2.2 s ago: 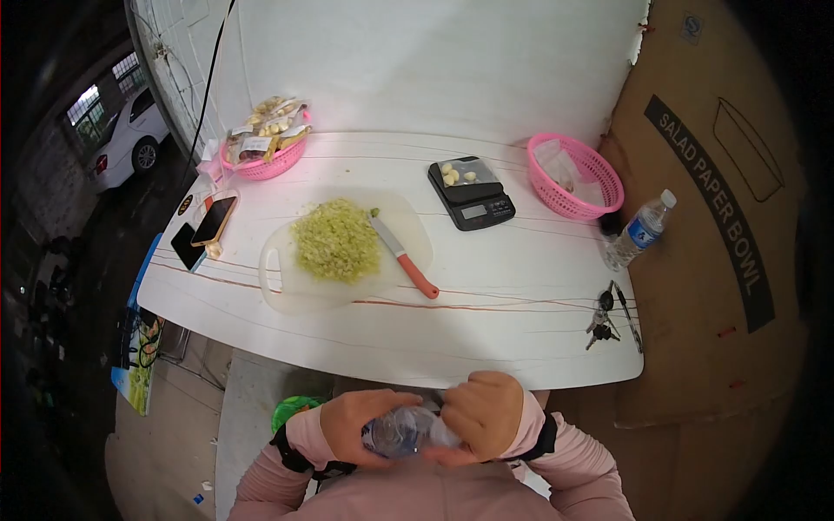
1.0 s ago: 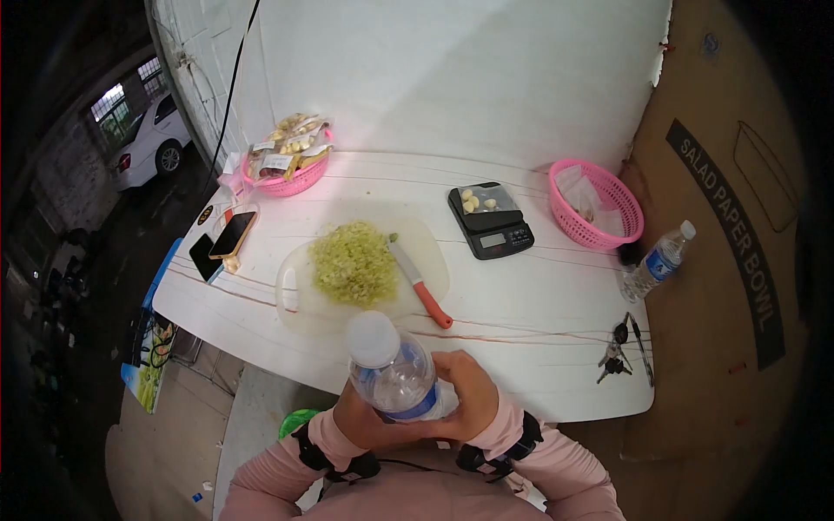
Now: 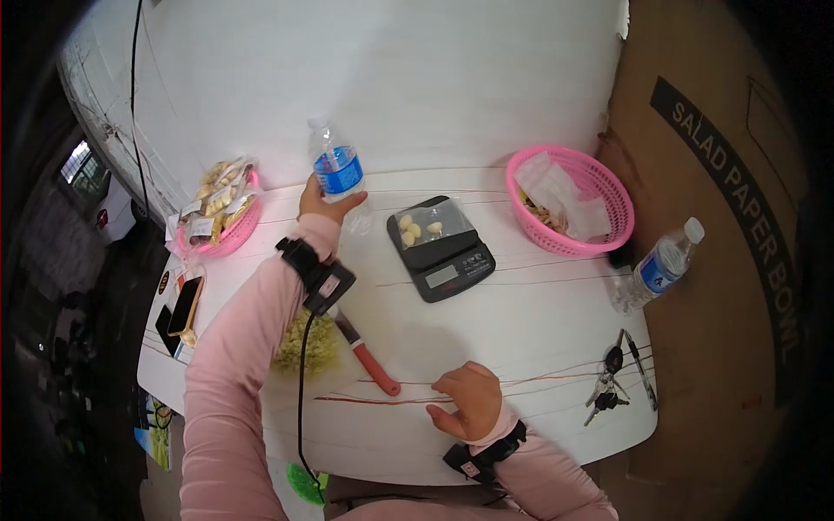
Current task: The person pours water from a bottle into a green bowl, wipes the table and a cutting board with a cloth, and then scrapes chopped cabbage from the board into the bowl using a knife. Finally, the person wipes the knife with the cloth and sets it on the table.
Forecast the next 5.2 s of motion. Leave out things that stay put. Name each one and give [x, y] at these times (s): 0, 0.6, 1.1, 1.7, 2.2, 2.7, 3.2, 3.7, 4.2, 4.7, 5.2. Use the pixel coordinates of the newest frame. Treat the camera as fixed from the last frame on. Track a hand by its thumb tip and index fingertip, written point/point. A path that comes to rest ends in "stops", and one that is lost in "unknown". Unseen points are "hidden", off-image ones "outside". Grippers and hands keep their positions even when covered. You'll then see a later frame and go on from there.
clear water bottle with blue label: [338, 171] [365, 155] stops
white paper tissue: [173, 227] [173, 227] [173, 227] [173, 227] [173, 227] [173, 227] [168, 223] [155, 236] [127, 229] [202, 412] [364, 517]
left hand: [362, 197]/[337, 176] [384, 172]/[354, 158] [331, 359]/[330, 340] [205, 406]/[206, 404] [158, 348]/[161, 344] [161, 233]/[171, 238] [169, 235]/[166, 224] [133, 244]/[138, 239] [107, 239]/[111, 233] [242, 485]/[241, 446] outside
right hand: [429, 406]/[439, 386] [434, 402]/[441, 386] [440, 387]/[443, 386] [459, 370]/[456, 377] [466, 361]/[464, 368] [479, 343]/[475, 354] [483, 340]/[480, 351] [477, 343]/[476, 354] [480, 351]/[475, 358] [370, 473]/[375, 412] outside/[372, 494]

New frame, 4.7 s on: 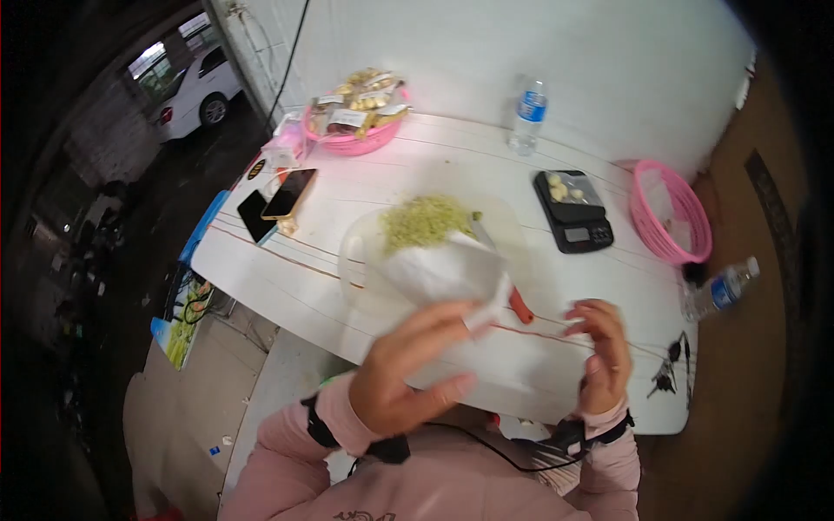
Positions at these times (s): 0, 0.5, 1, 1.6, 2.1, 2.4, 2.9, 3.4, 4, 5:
white paper tissue: [450, 274] [559, 414] [576, 402] [596, 389] [652, 343] [637, 349] [596, 351] [654, 279] [589, 360] [629, 286]
left hand: [462, 376]/[479, 323] [531, 472]/[541, 472] [545, 397]/[561, 382] [568, 453]/[585, 388] [484, 415]/[493, 375] [460, 396]/[472, 375] [431, 391]/[446, 381] [429, 392]/[444, 382] [443, 399]/[457, 390] [434, 398]/[447, 389]
right hand: [592, 358]/[584, 310] [600, 437]/[524, 408] [597, 391]/[576, 375] [623, 377]/[625, 338] [629, 351]/[648, 322] [628, 351]/[646, 327] [571, 369]/[596, 336] [638, 278]/[658, 267] [557, 382]/[577, 345] [599, 284]/[623, 261]

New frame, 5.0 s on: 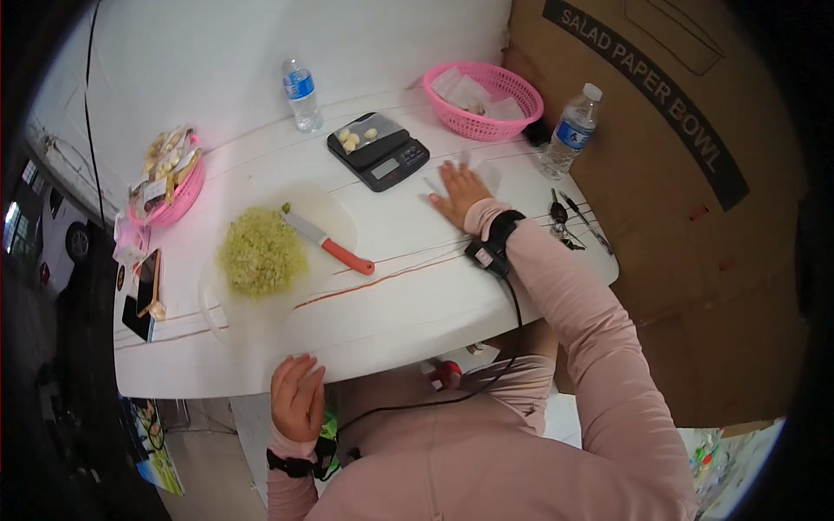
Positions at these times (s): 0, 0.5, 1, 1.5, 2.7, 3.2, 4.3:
white paper tissue: [463, 182] [398, 189] [366, 162] [380, 144] [372, 206] [396, 262] [472, 243]
black digital scale with garlic bag: [378, 151] [378, 151] [379, 136] [387, 118] stops
left hand: [318, 386]/[321, 372] [299, 389]/[302, 375] [279, 387]/[282, 372] [262, 386]/[261, 373] [258, 398]/[259, 386] [280, 406]/[282, 395] [300, 400]/[302, 388]
right hand: [430, 199]/[446, 165] [388, 213]/[381, 191] [360, 189]/[351, 168] [360, 169]/[366, 143] [368, 219]/[343, 209] [405, 294]/[373, 275] [472, 256]/[465, 246]

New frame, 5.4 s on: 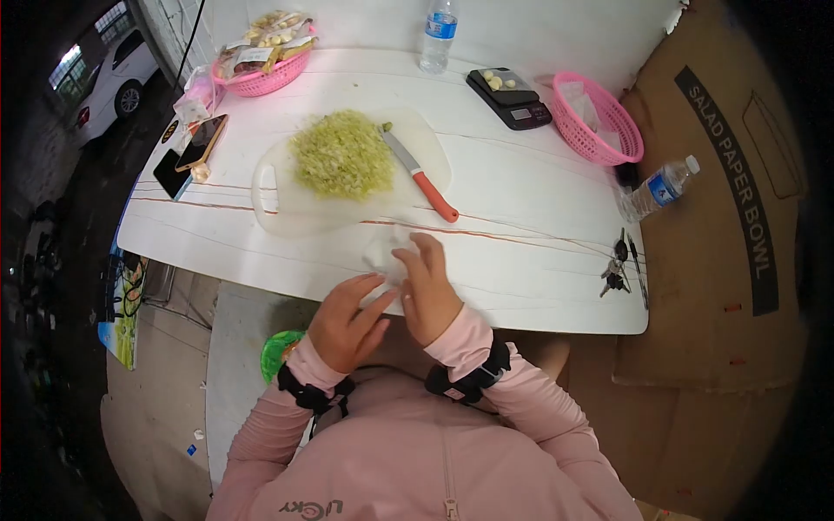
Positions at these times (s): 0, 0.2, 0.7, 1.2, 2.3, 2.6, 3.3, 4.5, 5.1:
white paper tissue: [390, 253] [381, 252] [406, 252] [429, 240] stops
knife with orange handle: [417, 173] [417, 173] [423, 166] [453, 177] [492, 208] [514, 205] [535, 211] [274, 246] [299, 244]
translucent white cutting board: [351, 169] [351, 169] [351, 169] [351, 169] [339, 171] [336, 178] [342, 204] [251, 420] [271, 387]
pile of chopped cabbage: [341, 155] [341, 155] [341, 155] [341, 155] [341, 156] [337, 162] [344, 182] [237, 420] [274, 379]
left hand: [377, 319]/[390, 293] [401, 311]/[413, 277] [421, 306]/[427, 271] [305, 230]/[298, 208] [253, 183]/[241, 189] [245, 193]/[245, 195] [260, 237]/[261, 229] [230, 470]/[227, 465] [253, 405]/[242, 409]
right hand: [409, 285]/[405, 249] [446, 223]/[450, 193] [449, 200]/[454, 192] [494, 214]/[489, 205] [527, 250]/[518, 241] [550, 249]/[534, 240] [575, 248]/[556, 239] [311, 299]/[306, 275] [336, 290]/[333, 270]

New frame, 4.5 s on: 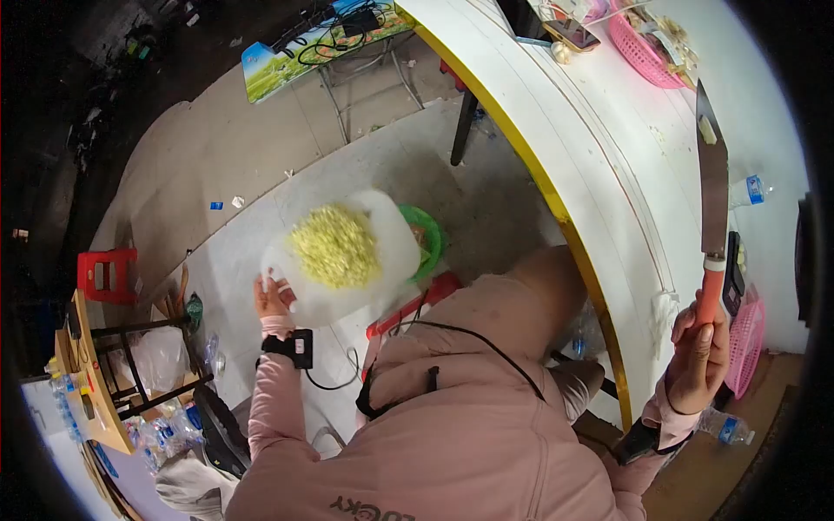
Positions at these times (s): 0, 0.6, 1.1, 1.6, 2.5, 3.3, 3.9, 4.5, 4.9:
knife with orange handle: [714, 263] [703, 269] [705, 277] [433, 226] [388, 251] [407, 259] [383, 247] [380, 239] [407, 245]
translucent white cutting board: [341, 257] [376, 244] [388, 265] [367, 257] [379, 245] [365, 231] [359, 220] [347, 213] [339, 216]
pile of chopped cabbage: [335, 246] [390, 242] [416, 238] stops
left hand: [268, 277]/[269, 269] [347, 242]/[331, 234] [338, 258]/[334, 253] [335, 246]/[324, 239] [336, 237]/[327, 227] [316, 219]/[306, 209] [299, 206]/[284, 194] [294, 200]/[276, 188] [277, 202]/[260, 191]
right hand: [713, 328]/[699, 296] [704, 329]/[691, 303] [707, 333]/[694, 309] [461, 250]/[462, 248] [397, 275]/[403, 270] [412, 284]/[413, 269] [405, 281]/[407, 273] [409, 269]/[406, 264] [420, 271]/[422, 266]

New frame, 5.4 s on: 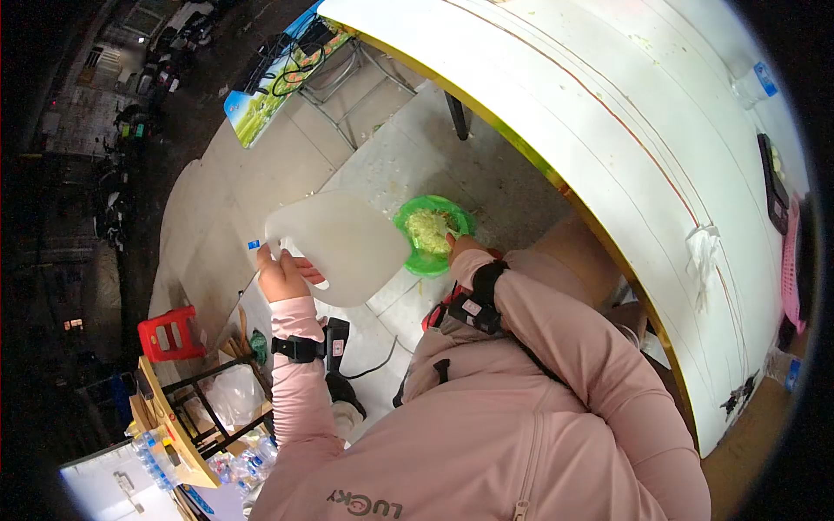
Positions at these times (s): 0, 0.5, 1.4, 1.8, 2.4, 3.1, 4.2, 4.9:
knife with orange handle: [447, 236] [443, 232] [440, 219] [443, 210] [383, 243] [426, 197] [420, 205] [454, 224]
translucent white cutting board: [336, 247] [363, 260] [372, 255] [355, 262] [380, 251] [370, 245] stops
left hand: [284, 251]/[269, 239] [336, 260]/[324, 244] [338, 251]/[325, 239] [331, 262]/[321, 255] [339, 260]/[341, 260] [318, 260]/[323, 257] [305, 263]/[311, 258] [293, 267]/[300, 262]
right hand: [454, 246]/[458, 236] [430, 249]/[442, 255] [446, 225]/[451, 235] [452, 221]/[458, 231] [417, 252]/[414, 260] [444, 229]/[446, 221] [443, 234]/[447, 232] [458, 237]/[461, 232]

